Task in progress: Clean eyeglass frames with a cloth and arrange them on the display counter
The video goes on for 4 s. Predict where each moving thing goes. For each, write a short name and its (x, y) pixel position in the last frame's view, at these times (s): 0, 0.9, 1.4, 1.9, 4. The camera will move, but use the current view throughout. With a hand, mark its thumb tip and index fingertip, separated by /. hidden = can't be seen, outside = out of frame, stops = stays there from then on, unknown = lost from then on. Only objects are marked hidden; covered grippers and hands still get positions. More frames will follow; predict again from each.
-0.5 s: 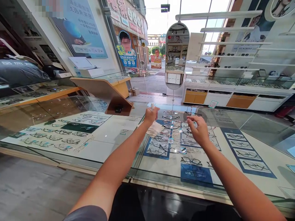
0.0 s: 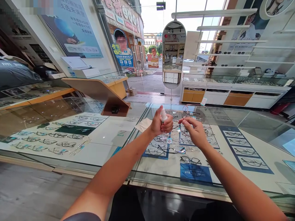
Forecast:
small white spray bottle: (164, 118) (172, 120) (176, 124) (132, 109) (134, 109)
beige cleaning cloth: (144, 125) (144, 125) (144, 125) (144, 125) (150, 126)
left hand: (162, 103)/(163, 124) (175, 112)/(171, 129) (181, 116)/(171, 131) (138, 110)/(135, 107) (147, 115)/(141, 117)
right hand: (183, 121)/(179, 123) (182, 121)/(177, 125) (189, 116)/(182, 119) (191, 116)/(185, 117) (191, 115)/(185, 117)

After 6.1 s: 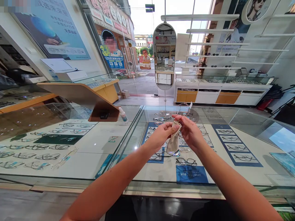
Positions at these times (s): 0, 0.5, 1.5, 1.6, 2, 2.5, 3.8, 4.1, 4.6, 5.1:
beige cleaning cloth: (174, 139) (177, 134) (174, 133) (173, 133) (171, 132) (169, 129) (166, 129) stops
thin metal-rimmed eyeglasses: (181, 118) (180, 119) (177, 123) (177, 123) (177, 123) (177, 123) (172, 123) (172, 124) (171, 125) (170, 127)
left hand: (180, 125)/(180, 128) (180, 126)/(183, 129) (174, 120)/(176, 128) (177, 121)/(178, 128) (177, 121)/(177, 125) (169, 114)/(171, 123) (165, 112)/(167, 121) (170, 115)/(169, 122) (170, 116)/(169, 121) (171, 117)/(171, 119)
right hand: (181, 118)/(176, 119) (181, 118)/(177, 120) (176, 121)/(172, 119) (177, 120)/(173, 120) (176, 122)/(176, 124) (179, 119)/(179, 121) (172, 126)/(172, 129) (173, 126)/(173, 129) (171, 127)/(172, 130) (169, 131)/(171, 133)

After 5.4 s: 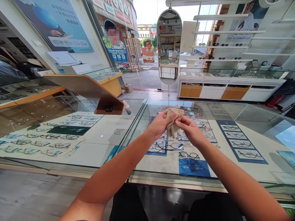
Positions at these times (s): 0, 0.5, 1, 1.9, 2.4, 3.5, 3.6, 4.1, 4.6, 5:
beige cleaning cloth: (173, 122) (174, 121) (172, 120) (174, 119) (171, 127) (174, 122) (174, 122) (170, 128) (176, 119) (174, 120)
thin metal-rimmed eyeglasses: (176, 118) (177, 118) (176, 124) (177, 118) (174, 125) (177, 119) (177, 119) (174, 123) (178, 117) (177, 118)
left hand: (178, 113)/(179, 113) (179, 115)/(180, 112) (181, 117)/(178, 117) (178, 118)/(179, 111) (176, 110)/(173, 119) (173, 111)/(176, 116) (175, 115)/(177, 114) (175, 110)/(172, 118) (178, 117)/(178, 110) (180, 119)/(180, 113)
right hand: (176, 122)/(176, 124) (177, 121)/(178, 124) (175, 126)/(173, 128) (178, 121)/(178, 125) (173, 126)/(171, 129) (178, 123)/(178, 127) (179, 122)/(178, 126) (172, 126)/(173, 130) (179, 120)/(179, 125) (178, 121)/(177, 126)

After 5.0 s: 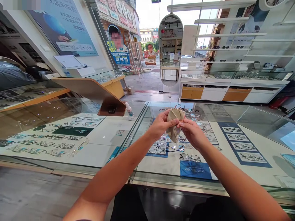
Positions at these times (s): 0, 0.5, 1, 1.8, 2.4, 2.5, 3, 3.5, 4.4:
beige cleaning cloth: (175, 122) (169, 128) (175, 121) (175, 121) (179, 128) (179, 129) (177, 128) (181, 127) (171, 120)
thin metal-rimmed eyeglasses: (178, 120) (174, 125) (178, 120) (179, 117) (185, 113) (185, 113) (183, 115) (187, 113) (177, 118)
left hand: (181, 120)/(181, 115) (174, 111)/(174, 119) (179, 119)/(179, 115) (168, 106)/(174, 111) (180, 116)/(184, 125) (181, 116)/(184, 125) (185, 123)/(184, 125) (183, 121)/(184, 122) (173, 110)/(174, 113)
right hand: (178, 123)/(178, 128) (174, 127)/(173, 130) (179, 122)/(178, 127) (180, 119)/(179, 124) (186, 114)/(185, 116) (185, 115)/(183, 117) (183, 117)/(180, 118) (190, 112)/(187, 115) (178, 123)/(177, 128)

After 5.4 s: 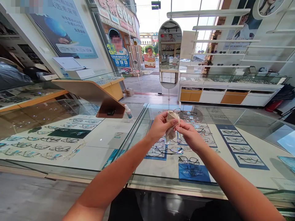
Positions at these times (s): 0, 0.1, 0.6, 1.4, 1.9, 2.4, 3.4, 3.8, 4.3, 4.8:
beige cleaning cloth: (171, 124) (171, 125) (169, 125) (148, 121) (136, 125) stops
thin metal-rimmed eyeglasses: (177, 121) (176, 123) (176, 120) (189, 113) (185, 119) (182, 120) (180, 72) (182, 72) (185, 75) (184, 75)
left hand: (180, 120)/(176, 119) (179, 118)/(175, 120) (168, 108)/(170, 115) (150, 111)/(148, 116) (168, 116)/(162, 101) (183, 126)/(179, 112) (177, 79)/(161, 63) (179, 79)/(162, 64) (180, 83)/(171, 69) (180, 82)/(168, 70)
right hand: (176, 127)/(174, 132) (174, 128)/(173, 133) (179, 123)/(179, 128) (192, 113)/(190, 117) (189, 119)/(189, 124) (188, 121)/(188, 127) (195, 82)/(203, 64) (196, 81)/(204, 65) (198, 82)/(205, 70) (198, 80)/(206, 74)

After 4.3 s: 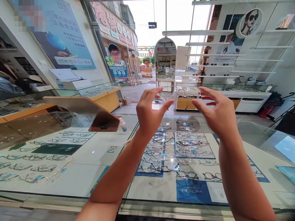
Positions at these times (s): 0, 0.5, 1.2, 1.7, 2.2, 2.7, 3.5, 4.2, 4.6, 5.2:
right hand: (191, 100)/(197, 89) (190, 99)/(198, 92) (192, 100)/(196, 92) stops

